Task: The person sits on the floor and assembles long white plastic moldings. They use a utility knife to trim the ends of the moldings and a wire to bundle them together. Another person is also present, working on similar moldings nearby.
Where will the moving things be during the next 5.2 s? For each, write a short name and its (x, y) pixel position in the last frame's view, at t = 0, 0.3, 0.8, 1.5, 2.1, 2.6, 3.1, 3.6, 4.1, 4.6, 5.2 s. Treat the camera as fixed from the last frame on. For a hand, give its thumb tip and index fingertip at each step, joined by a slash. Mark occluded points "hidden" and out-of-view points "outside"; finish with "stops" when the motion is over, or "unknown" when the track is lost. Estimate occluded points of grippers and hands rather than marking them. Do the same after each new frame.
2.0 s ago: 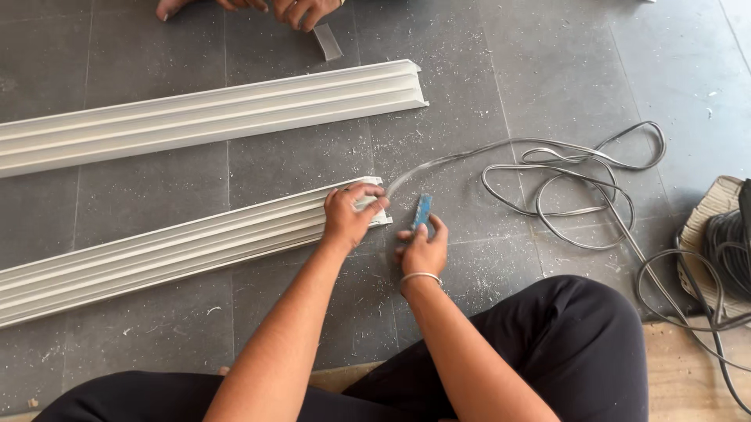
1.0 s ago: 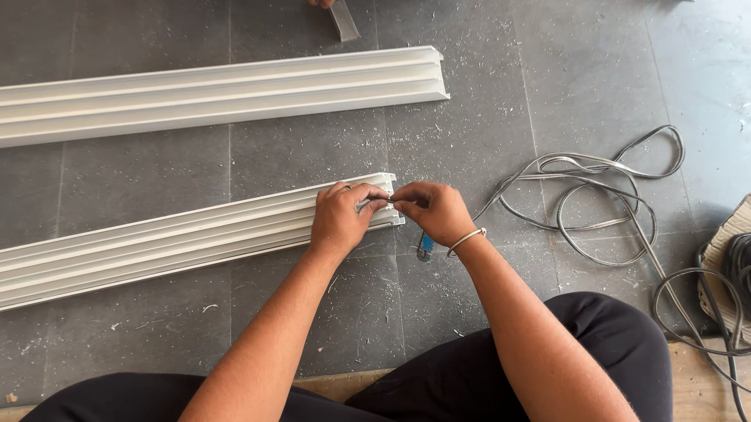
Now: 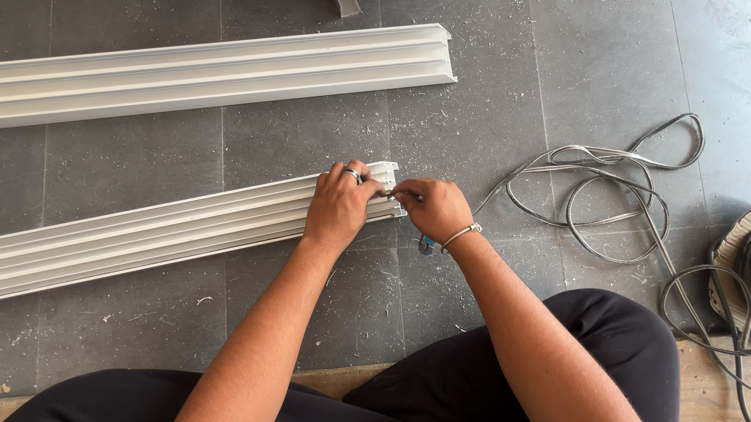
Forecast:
white multi-groove molding: (199, 227) (199, 227) (199, 227) (199, 227) (192, 214) (244, 196) (259, 194) (253, 195) (227, 200) (245, 193) (382, 172)
gray weather strip cord: (596, 182) (595, 181) (592, 183) (577, 200) (593, 199) (582, 229) (598, 226) (613, 207) (606, 201) (595, 203) (606, 207)
left hand: (366, 189)/(376, 190) (367, 191)/(373, 189) (285, 205)/(291, 203) (211, 211)/(195, 205) (148, 216)/(115, 204) (155, 208)/(134, 201) (152, 207)/(135, 201) (153, 213)/(134, 205) (155, 209)/(136, 202) (136, 215)/(111, 204) (88, 209)/(57, 196)
right hand: (399, 197)/(395, 192) (386, 204)/(392, 193) (387, 197)/(393, 193) (388, 196)/(388, 183) (467, 171)/(481, 158) (588, 191)/(596, 162) (586, 183)/(588, 161) unknown

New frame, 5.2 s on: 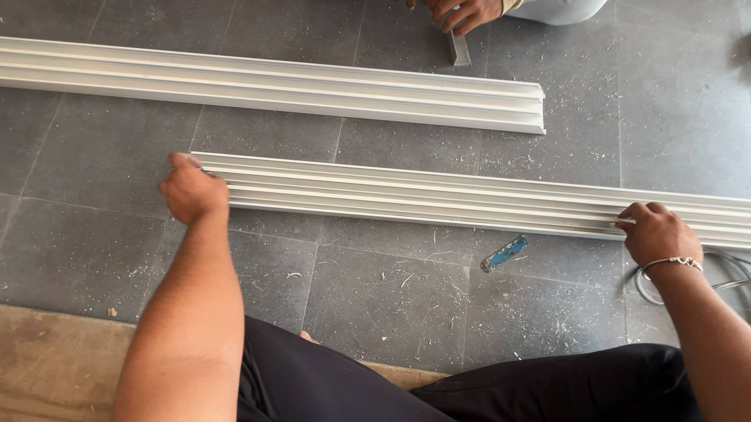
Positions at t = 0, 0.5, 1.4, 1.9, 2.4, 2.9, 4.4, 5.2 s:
white multi-groove molding: (469, 200) (467, 200) (295, 173) (304, 174) (310, 175) (315, 176) (289, 173) (479, 195)
gray weather strip cord: (692, 270) (690, 268) (691, 257) (673, 245) (643, 231) (714, 255) (723, 285) (734, 282)
left hand: (213, 181)/(196, 165) (204, 177)/(183, 160) (366, 208)/(363, 189) (364, 206)/(362, 189) (364, 206)/(362, 190) (366, 205)/(364, 187) (373, 204)/(367, 176) (231, 178)/(222, 179)
right hand: (617, 220)/(622, 219) (616, 224)/(620, 221) (617, 239)/(608, 232) (540, 225)/(536, 215) (629, 227)/(628, 221) (708, 227)/(739, 200) (448, 219)/(447, 193) (501, 221)/(521, 184)

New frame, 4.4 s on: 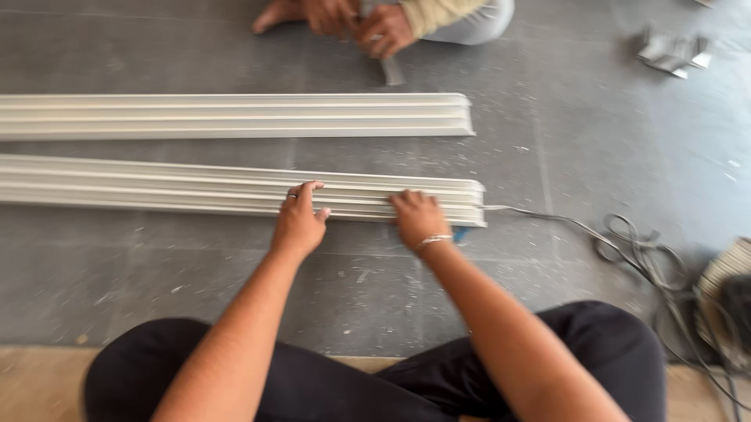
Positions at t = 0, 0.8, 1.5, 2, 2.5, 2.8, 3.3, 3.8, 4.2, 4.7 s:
white multi-groove molding: (244, 191) (427, 192) (421, 196) (421, 194) (413, 196) (261, 200) (246, 199) (170, 203) (164, 211) (175, 211)
gray weather strip cord: (622, 240) (606, 227) (584, 220) (595, 220) (633, 237) (633, 237) (633, 237) (559, 242) (550, 249) (546, 244)
left hand: (326, 212)/(317, 187) (191, 202)/(183, 206) (153, 216)/(139, 219) (188, 215)/(184, 217) (228, 213)/(207, 192) (297, 246)/(295, 200) (267, 224)/(264, 203) (325, 244)/(318, 207) (325, 237)/(310, 216) (323, 237)/(311, 220)
right hand: (396, 218)/(393, 195) (445, 216)/(456, 180) (453, 216)/(459, 183) (452, 219)/(458, 183) (436, 214)/(440, 180) (330, 230)/(326, 199) (483, 222)/(478, 201) (440, 224)/(440, 206) (428, 226)/(430, 223) (444, 223)/(446, 223)

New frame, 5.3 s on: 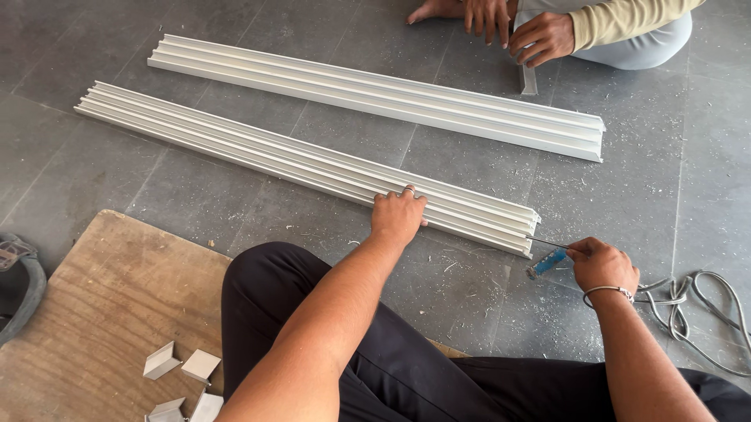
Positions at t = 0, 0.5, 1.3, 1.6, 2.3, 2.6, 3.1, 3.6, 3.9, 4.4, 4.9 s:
white multi-groove molding: (299, 164) (320, 170) (349, 184) (366, 196) stops
blue utility knife blade: (547, 261) (547, 261) (566, 267) (563, 263) (549, 238) (550, 235) (550, 235) (551, 234) (548, 236) (552, 231) (580, 247)
left hand: (424, 223)/(416, 204) (425, 222)/(419, 205) (436, 228)/(431, 209) (443, 236)/(438, 211) (550, 250)/(545, 246) (550, 249)/(544, 245) (548, 251)/(542, 246) (548, 253)/(543, 248) (548, 249)/(542, 243) stops
right hand: (570, 251)/(573, 251) (596, 248)/(598, 241) (552, 282)/(565, 289) (560, 273)/(566, 273) (540, 256)/(542, 250) (541, 260)/(543, 248) (541, 260)/(541, 247) (543, 260)/(542, 246) (542, 263)/(544, 248) (544, 258)/(538, 247) (562, 252)/(564, 263)

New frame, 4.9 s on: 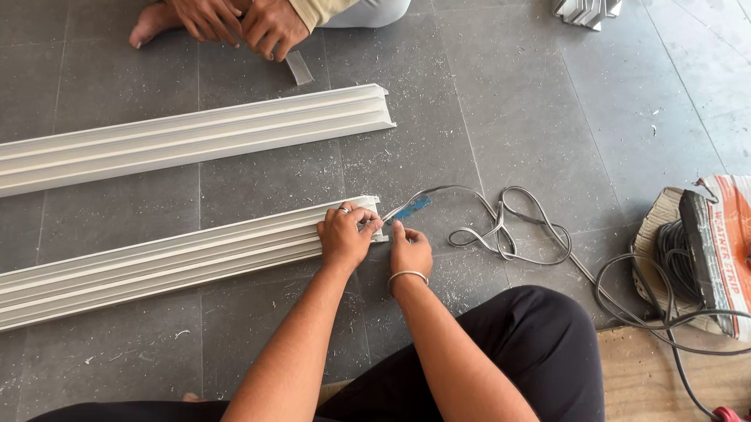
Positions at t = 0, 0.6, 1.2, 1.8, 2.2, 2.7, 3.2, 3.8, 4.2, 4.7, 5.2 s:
blue utility knife blade: (408, 211) (403, 218) (376, 224) (377, 228) (380, 227) (400, 227) (387, 252) stops
gray weather strip cord: (501, 223) (500, 222) (498, 224) (499, 225) (500, 223) (497, 226) (507, 227) (510, 235) stops
left hand: (382, 223)/(375, 222) (382, 222)/(375, 220) (377, 218)/(369, 215) (377, 217)/(369, 216) (379, 215)/(370, 214) (365, 195)/(362, 199) (368, 221)/(362, 216) (354, 202)/(364, 206) (353, 205)/(355, 210) (343, 207)/(345, 208) (198, 240)/(210, 236)
right hand: (397, 222)/(406, 228) (400, 234)/(416, 230) (378, 228)/(382, 217) (372, 237)/(382, 221) (373, 237)/(382, 220) (392, 244)/(412, 231) (381, 223)/(377, 216) (383, 206)/(375, 207) (377, 211)/(372, 209) (364, 214)/(372, 210) (384, 215)/(392, 211)

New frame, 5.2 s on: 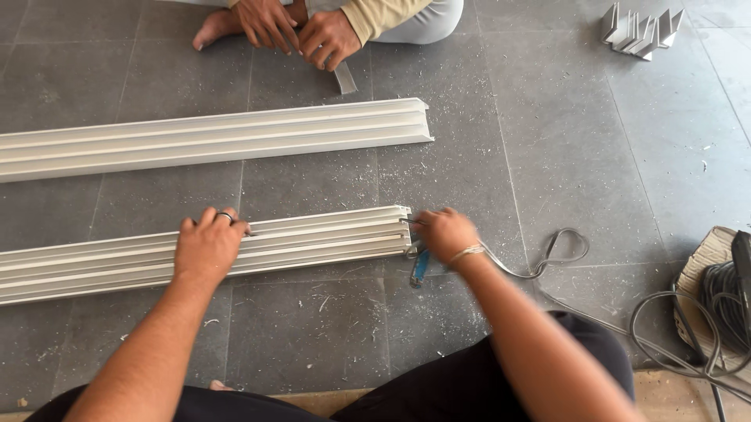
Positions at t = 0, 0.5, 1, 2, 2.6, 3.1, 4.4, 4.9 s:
white multi-groove molding: (205, 253) (205, 253) (205, 253) (236, 249) (195, 255) (222, 251) (240, 243) (237, 245)
gray weather strip cord: (542, 264) (574, 199) (604, 231) (683, 217) (529, 290) (583, 260) (559, 244) (576, 247)
left hand: (235, 235)/(246, 232) (238, 233)/(249, 229) (254, 229)/(252, 230) (255, 225)/(253, 226) (252, 226)/(229, 214) (174, 240)/(146, 229) (147, 239)/(130, 229) (286, 237)/(278, 217)
right hand: (415, 228)/(423, 225) (741, 232)/outside (414, 238)/(419, 214) outside (366, 230)/(370, 218) (443, 215)/(452, 202) (328, 227)/(342, 213) (364, 221)/(363, 213)

